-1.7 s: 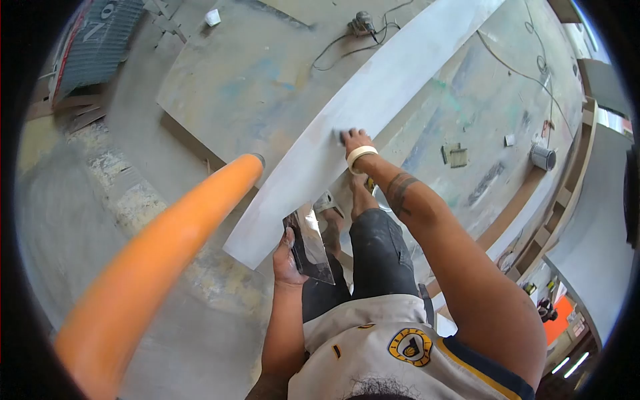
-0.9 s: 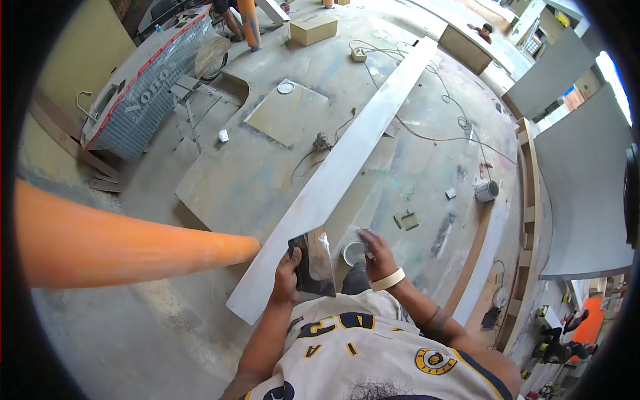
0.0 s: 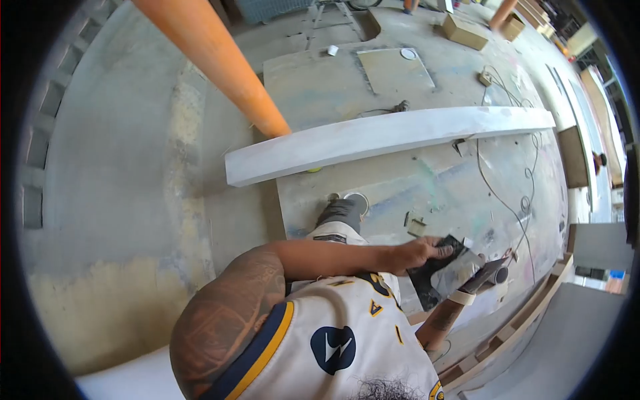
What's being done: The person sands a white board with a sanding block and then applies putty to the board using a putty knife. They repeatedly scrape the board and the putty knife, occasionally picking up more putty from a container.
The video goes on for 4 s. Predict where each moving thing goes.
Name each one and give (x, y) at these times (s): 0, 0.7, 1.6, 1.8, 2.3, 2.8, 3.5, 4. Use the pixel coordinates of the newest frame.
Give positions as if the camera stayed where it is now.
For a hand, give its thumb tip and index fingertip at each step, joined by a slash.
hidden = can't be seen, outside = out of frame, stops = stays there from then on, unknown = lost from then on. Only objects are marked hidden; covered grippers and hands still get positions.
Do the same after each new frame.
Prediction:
wide putty blade with black grip: (445, 270) (466, 183) (499, 102) (506, 92) (514, 85) (562, 138) (543, 139) (508, 156)
small metal putty scraper: (487, 272) (502, 222) (530, 109) (528, 103) (543, 126) (570, 147) (542, 150) (501, 200)
roll of masking tape: (462, 297) (483, 264) (540, 139) (540, 135) (555, 155) (575, 175) (560, 180) (509, 212)
left hand: (455, 248)/(461, 253) (457, 156)/(466, 161) (493, 86)/(490, 90) (499, 77)/(496, 81) (507, 66)/(505, 70) (562, 137)/(559, 134) (540, 124)/(539, 126) (505, 141)/(502, 149)
right hand: (485, 265)/(469, 256) (507, 227)/(506, 222) (532, 125)/(541, 109) (531, 117)/(535, 103) (548, 127)/(544, 124) (573, 148)/(571, 148) (546, 163)/(544, 149) (504, 194)/(504, 197)

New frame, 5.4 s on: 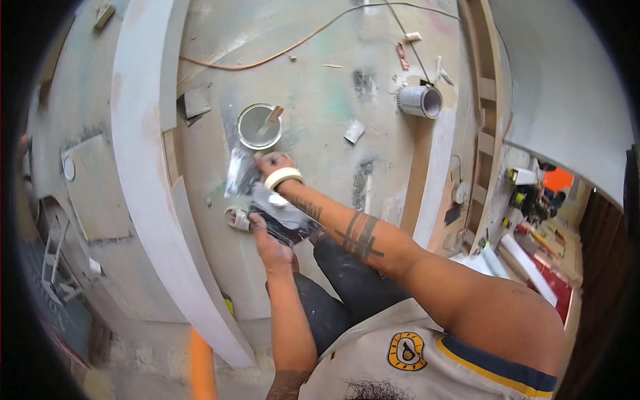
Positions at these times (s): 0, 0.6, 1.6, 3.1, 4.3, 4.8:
wide putty blade with black grip: (283, 216) (260, 217) (271, 211) (444, 151) (445, 152) (408, 159)
roll of masking tape: (283, 178) (280, 196) (293, 229) hidden (450, 169) (433, 179)
left hand: (253, 216)/(263, 199) (240, 220)/(250, 200) (254, 221)/(265, 201) (451, 141)/(439, 143) (446, 139)/(444, 138) (411, 143)/(407, 141)
right hand: (255, 157)/(260, 165) (279, 176)/(274, 170) (287, 203)/(282, 189) (440, 151)/(431, 144) (465, 174)/(460, 163) (439, 179)/(437, 181)

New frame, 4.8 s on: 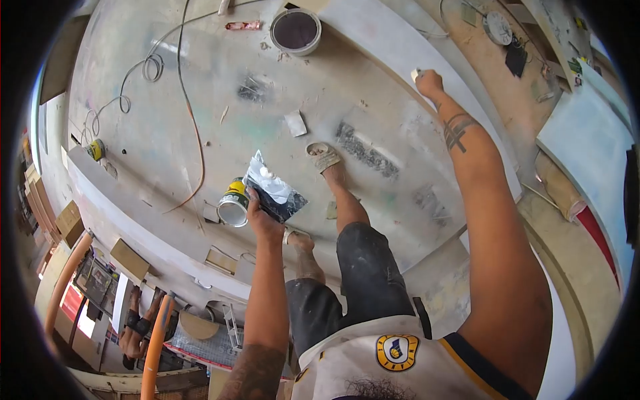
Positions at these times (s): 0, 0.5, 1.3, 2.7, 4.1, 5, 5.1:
wide putty blade with black grip: (273, 190) (289, 210) (251, 281) (251, 282) (233, 231) (199, 327) (202, 331)
small metal putty scraper: hidden (256, 186) (259, 217) (243, 215) (232, 270) (212, 299) (214, 306)
wooden stirring stick: (231, 204) (231, 204) (231, 204) (238, 205) (221, 234) hidden hidden
left hand: (251, 189)/(258, 176) (260, 207)/(270, 197) (243, 287)/(246, 276) (247, 286)/(248, 278) (228, 239)/(235, 232) (209, 325)/(194, 331) (213, 330)/(198, 336)
right hand: (417, 76)/(420, 78) (307, 155)/(297, 159) (251, 211)/(254, 208) (229, 214)/(240, 209) (212, 258)/(210, 248) (197, 294)/(199, 291) (198, 300)/(199, 298)

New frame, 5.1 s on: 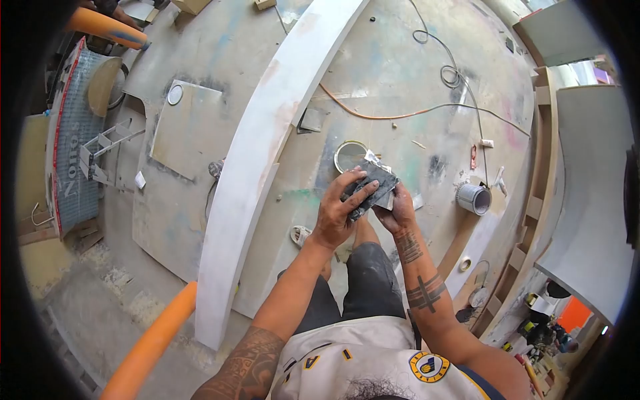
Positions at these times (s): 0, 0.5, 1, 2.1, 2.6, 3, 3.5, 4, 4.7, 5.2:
wide putty blade with black grip: (370, 186) (270, 213) (216, 264) (221, 194) (227, 183) (221, 187) (216, 193) (206, 225) (199, 264) (212, 217)
small metal putty scraper: (387, 199) (322, 211) (226, 246) (278, 105) (287, 85) (291, 76) (294, 69) (260, 119) (236, 220) (201, 234)
left hand: (360, 201)/(378, 185) (273, 228)/(268, 208) (196, 253)/(207, 237) (213, 213)/(215, 202) (218, 188)/(226, 192) (211, 191)/(222, 195) (207, 197)/(218, 200) (197, 230)/(207, 232) (189, 266)/(198, 266) (205, 215)/(213, 209)
right hand: (392, 175)/(374, 167) (339, 214)/(327, 205) (253, 264)/(223, 263) (279, 108)/(279, 105) (292, 94)/(289, 89) (296, 81)/(295, 79) (299, 69)/(297, 67) (268, 121)/(264, 117) (242, 223)/(235, 215) (215, 247)/(191, 245)

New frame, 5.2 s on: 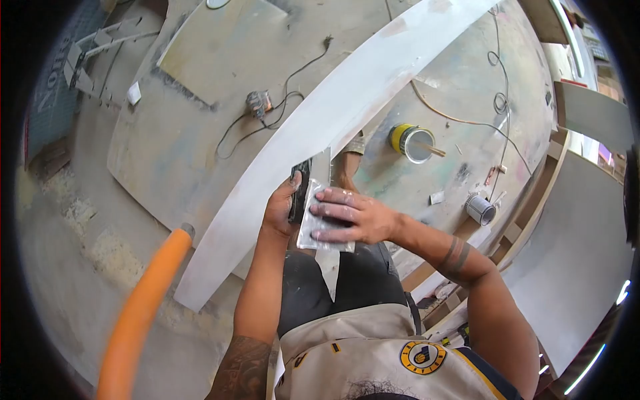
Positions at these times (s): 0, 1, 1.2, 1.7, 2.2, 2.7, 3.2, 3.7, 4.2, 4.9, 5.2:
wide putty blade with black grip: (310, 182) (363, 155) (356, 160) (296, 213) (275, 220) (316, 195) (320, 189) (324, 200) (269, 240) (294, 223) (295, 207)
small metal putty scraper: (326, 217) (415, 54) (406, 68) (364, 119) (319, 178) (356, 190) (423, 60) (395, 78) (331, 148) (315, 262) (358, 169)
left hand: (297, 177)/(313, 171) (340, 133)/(353, 129) (335, 140)/(349, 136) (278, 202)/(297, 191) (262, 214)/(272, 207) (303, 173)/(324, 167) (293, 170)/(315, 167) (299, 185)/(319, 177) (247, 231)/(262, 222) (282, 210)/(303, 205) (272, 189)/(294, 177)
right hand: (342, 236)/(319, 236) (424, 62)/(419, 53) (412, 79)/(409, 70) (364, 134)/(367, 120) (326, 192)/(319, 173) (357, 209)/(351, 191) (431, 66)/(427, 53) (401, 88)/(397, 78) (335, 157)/(334, 148) (323, 274)/(304, 274) (368, 186)/(350, 170)

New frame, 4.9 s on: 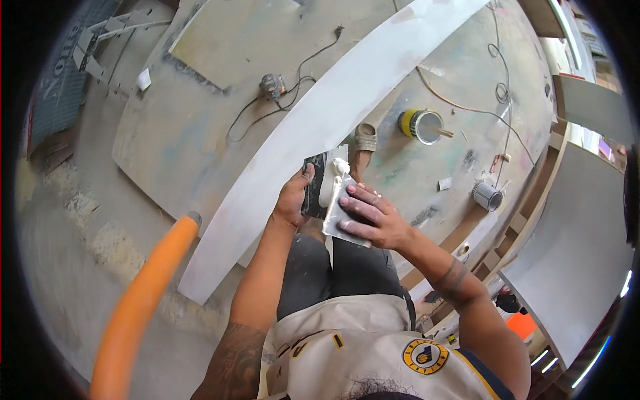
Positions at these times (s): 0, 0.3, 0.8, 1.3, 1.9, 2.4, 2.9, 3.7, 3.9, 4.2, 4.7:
wide putty blade with black grip: (322, 180) (328, 155) (349, 152) (318, 178) (261, 211) (280, 177) (367, 61) (353, 62) (346, 60) (334, 70) (302, 92)
small metal putty scraper: (348, 212) (382, 129) (432, 34) (370, 88) (301, 170) (346, 141) (406, 65) (398, 8) (404, 10) (415, 8) (383, 22)
left hand: (311, 164)/(330, 162) (306, 135)/(326, 127) (322, 141)/(339, 133) (289, 168)/(306, 153) (238, 204)/(251, 191) (255, 164)/(273, 152) (348, 83)/(381, 53) (340, 65)/(346, 71) (333, 64)/(341, 71) (319, 75)/(326, 78) (283, 100)/(292, 100)
right hand: (354, 229)/(339, 222) (391, 147)/(375, 129) (439, 37)/(433, 27) (375, 100)/(374, 85) (308, 193)/(302, 170) (358, 163)/(345, 131) (415, 59)/(403, 58) (399, 13)/(397, 11) (411, 12)/(407, 6) (421, 14)/(416, 7) (389, 31)/(384, 22)

